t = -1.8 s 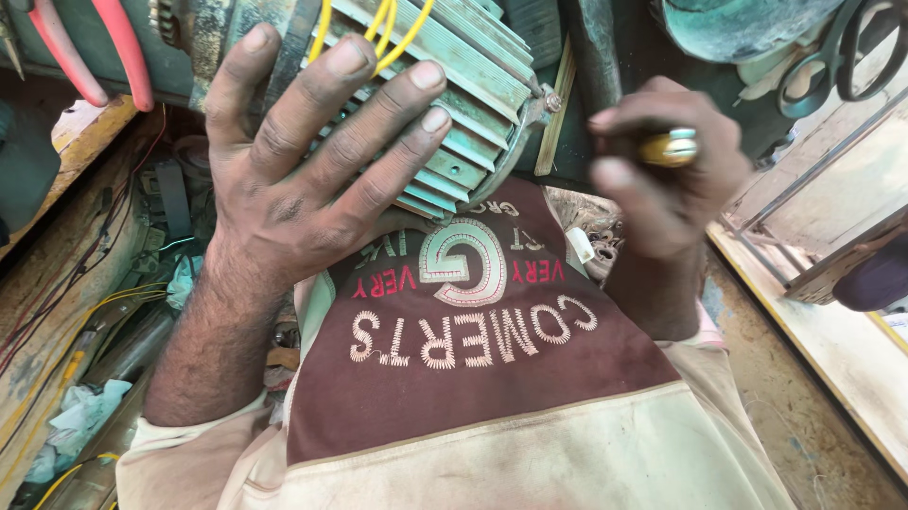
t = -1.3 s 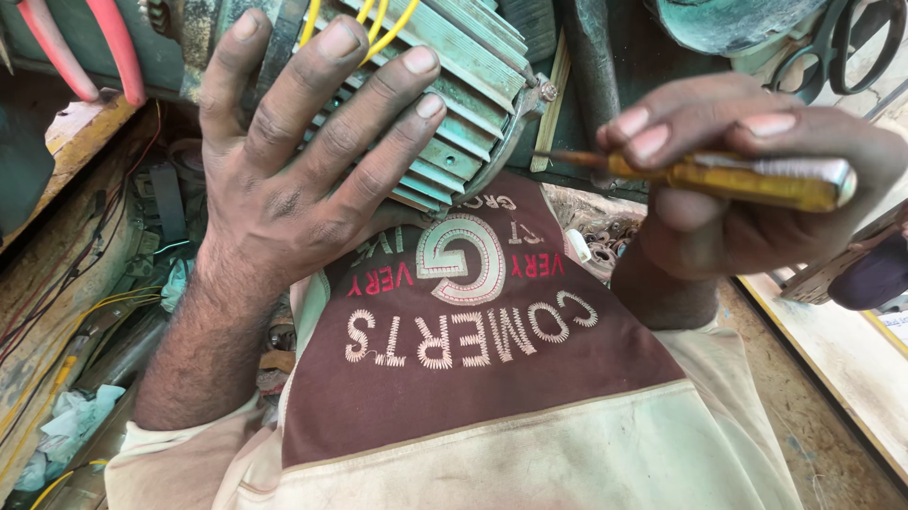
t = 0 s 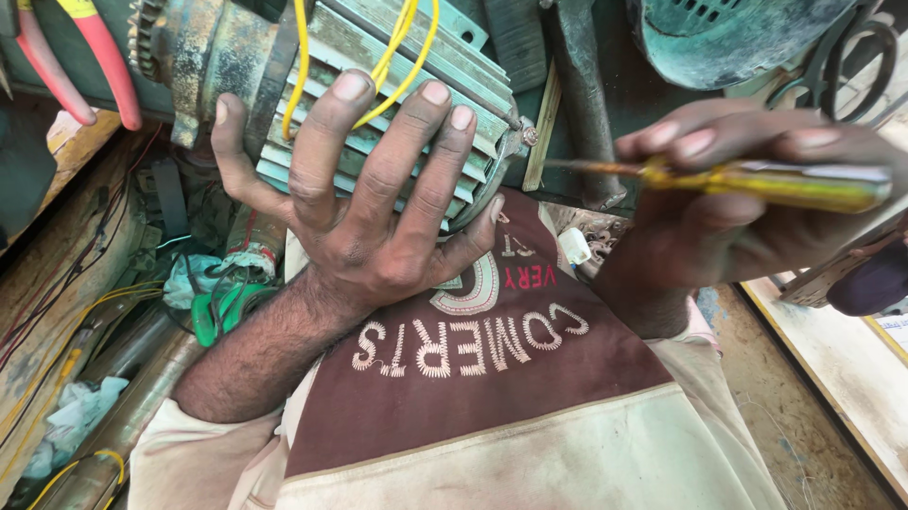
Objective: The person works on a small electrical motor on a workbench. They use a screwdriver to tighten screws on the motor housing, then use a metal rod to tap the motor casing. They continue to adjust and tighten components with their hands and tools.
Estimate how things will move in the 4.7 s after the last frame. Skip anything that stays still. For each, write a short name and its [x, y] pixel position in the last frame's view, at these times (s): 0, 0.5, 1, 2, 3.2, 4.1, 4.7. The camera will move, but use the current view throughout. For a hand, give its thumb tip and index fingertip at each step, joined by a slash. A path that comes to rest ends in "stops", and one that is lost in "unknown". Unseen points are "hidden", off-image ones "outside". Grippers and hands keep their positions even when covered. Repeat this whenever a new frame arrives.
finned electric motor with yellow wires: [369, 99] [369, 100] [363, 102] [361, 111] [374, 173] [312, 125] [346, 123]
yellow-handled screwdriver: [738, 178] [721, 189] [637, 151] [560, 103] [609, 140] hidden hidden
thick metal rod (chisel): [585, 82] [585, 82] [585, 82] [585, 82] [585, 82] [580, 172] [579, 206]
left hand: [474, 208]/[452, 129] [473, 207]/[444, 132] [474, 214]/[445, 125] [467, 210]/[439, 133] [413, 251]/[358, 136] [220, 113]/outside [401, 196]/[413, 74]
right hand: [726, 212]/[795, 145] [715, 221]/[780, 163] [605, 188]/[685, 92] [537, 167]/[562, 85] [610, 177]/[616, 135] [519, 121]/[549, 111] [570, 217]/[597, 199]

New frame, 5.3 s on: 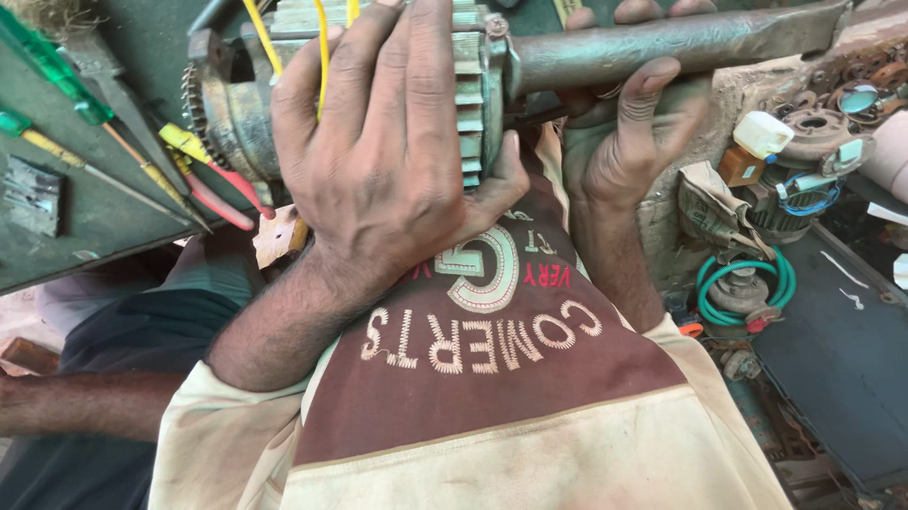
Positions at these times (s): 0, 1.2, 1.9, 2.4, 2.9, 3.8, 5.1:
finned electric motor with yellow wires: [376, 96] [382, 128] [375, 131] [371, 134] [317, 126] [319, 124] [283, 137]
thick metal rod (chisel): [678, 45] [667, 138] [572, 123] [640, 151] [638, 158] [617, 186] [648, 187]
left hand: [474, 140]/outside [466, 115]/[421, 83] unknown
right hand: [672, 67]/[680, 18] [674, 158]/[661, 117] [605, 127]/[621, 104] [626, 154]/[629, 124] [622, 170]/[634, 142] [624, 197]/[649, 162] [636, 199]/[674, 165]

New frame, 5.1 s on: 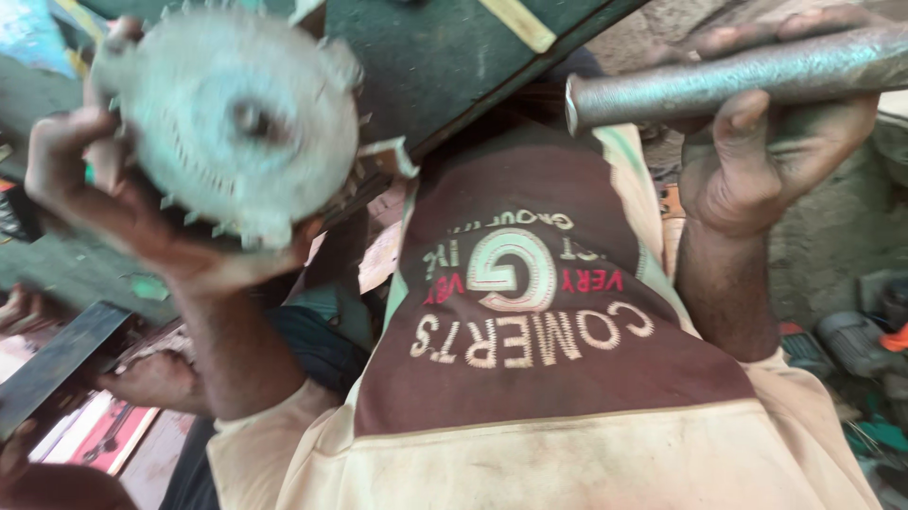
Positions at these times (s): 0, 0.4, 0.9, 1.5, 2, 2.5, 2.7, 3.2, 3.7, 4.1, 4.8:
finned electric motor with yellow wires: [248, 135] [355, 195] [346, 218] [317, 181] [317, 175] [324, 168] [328, 172] [316, 170] [295, 145] [296, 170] [306, 165]
thick metal rod (chisel): [752, 81] [770, 27] [792, 40] [816, 38] [768, 18] [787, 26] [717, 89] [677, 76] [738, 66] [683, 184] [683, 157]
left hand: [315, 231]/[76, 115] [405, 259]/[313, 226] [435, 333]/[356, 326] [412, 257]/[393, 195] [403, 242]/[365, 194] [447, 192]/[344, 120] [447, 202]/[341, 131] [430, 193]/[337, 133] [420, 183]/[309, 87] [401, 145]/[330, 46] unknown
right hand: [729, 102]/[792, 31] [803, 42]/outside outside outside [786, 29]/outside [798, 54]/outside [745, 65]/[720, 46] [649, 133]/[663, 55] [723, 93]/[763, 15] [664, 212]/[729, 140] [648, 167]/[717, 118]

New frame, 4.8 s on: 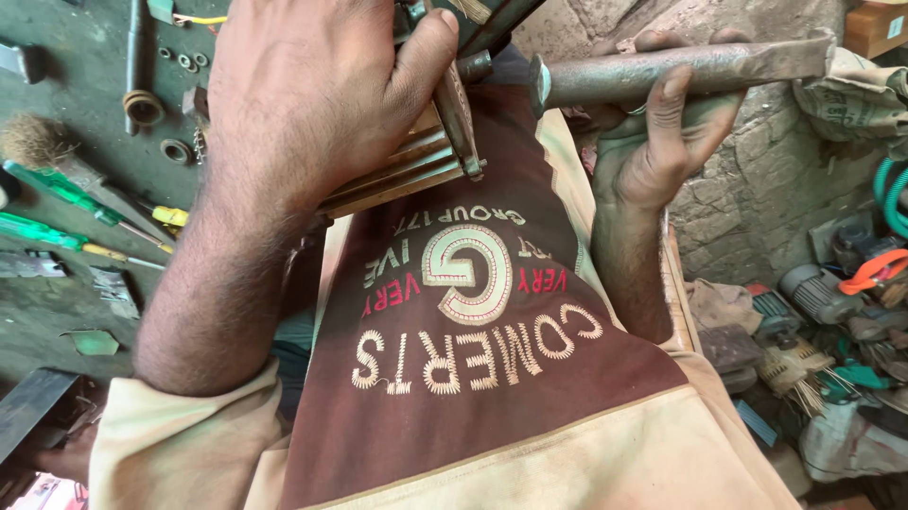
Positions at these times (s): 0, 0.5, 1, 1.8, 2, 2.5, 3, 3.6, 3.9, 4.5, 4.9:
finned electric motor with yellow wires: [352, 98] [355, 84] [355, 92] [366, 98] [369, 90] [372, 85] [365, 87] [352, 98] [346, 101] [345, 103] [336, 111]
thick metal rod (chisel): [684, 71] outside outside [644, 22] [660, 18] [580, 22] outside [622, 63] [694, 15] outside outside
right hand: [656, 81]/[707, 33] outside outside [630, 37]/outside [669, 30]/outside [576, 21]/outside outside [593, 79]/[664, 10] [683, 17]/outside outside outside

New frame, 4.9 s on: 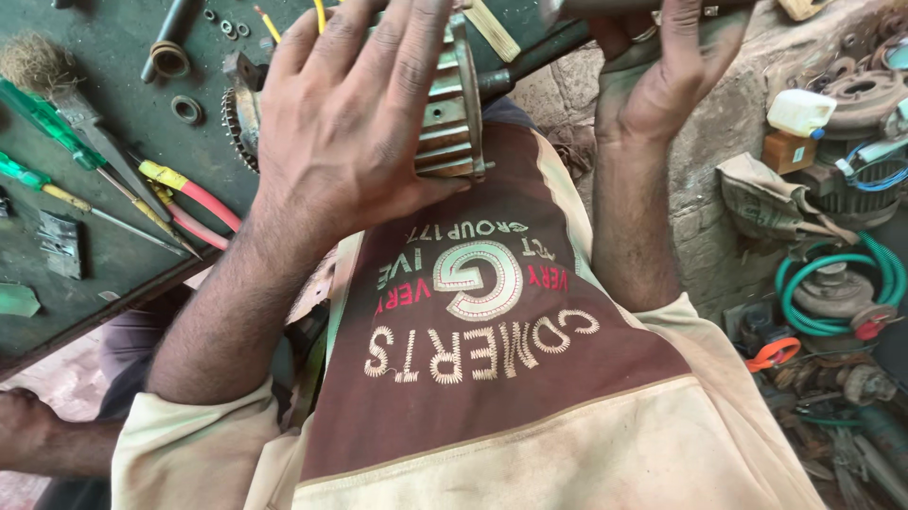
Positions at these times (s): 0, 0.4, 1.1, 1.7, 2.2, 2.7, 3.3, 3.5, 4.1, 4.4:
finned electric motor with yellow wires: [376, 99] [368, 103] [256, 163] [312, 135] [292, 119] [290, 114] [230, 163] [230, 163] [273, 169] [296, 161]
thick metal rod (chisel): [624, 4] [616, 9] [475, 3] outside outside stops
left hand: [463, 172]/outside [456, 173]/outside [155, 220]/[51, 200] [182, 190]/[226, 199] [188, 189]/[206, 161] [189, 155]/[183, 121] [138, 270]/[160, 250] [159, 233]/[157, 216] [236, 221]/[234, 180] [209, 177]/[210, 157]
right hand: outside outside [471, 73]/outside [451, 29]/outside [435, 175]/[401, 91] [423, 207]/[405, 114] [329, 221]/[310, 137] [270, 245]/[193, 98] [354, 217]/[301, 117] [354, 227]/[310, 159]

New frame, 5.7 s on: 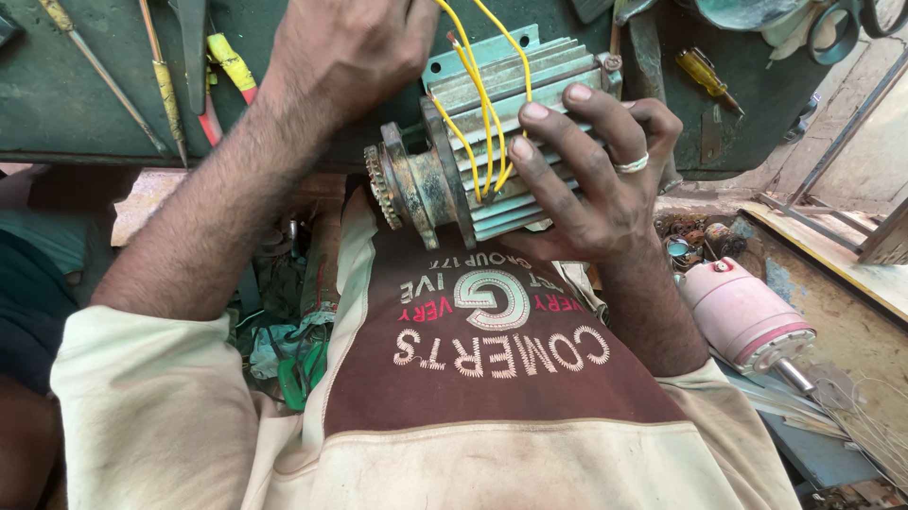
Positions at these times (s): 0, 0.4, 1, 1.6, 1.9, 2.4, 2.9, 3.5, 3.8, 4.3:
finned electric motor with yellow wires: [508, 144] [498, 151] [517, 176] stops
small metal nut: hidden hidden hidden hidden [551, 241] [549, 210] [554, 220] [586, 206] [585, 161] [592, 165]
right hand: [482, 227]/[516, 146] [471, 235]/[534, 136] [552, 254]/[570, 248] [554, 190]/[569, 145] [575, 223]/[592, 197] [537, 229]/[570, 215] [547, 229]/[570, 222] [601, 207]/[607, 189] [587, 171]/[601, 154] [590, 174]/[604, 160]

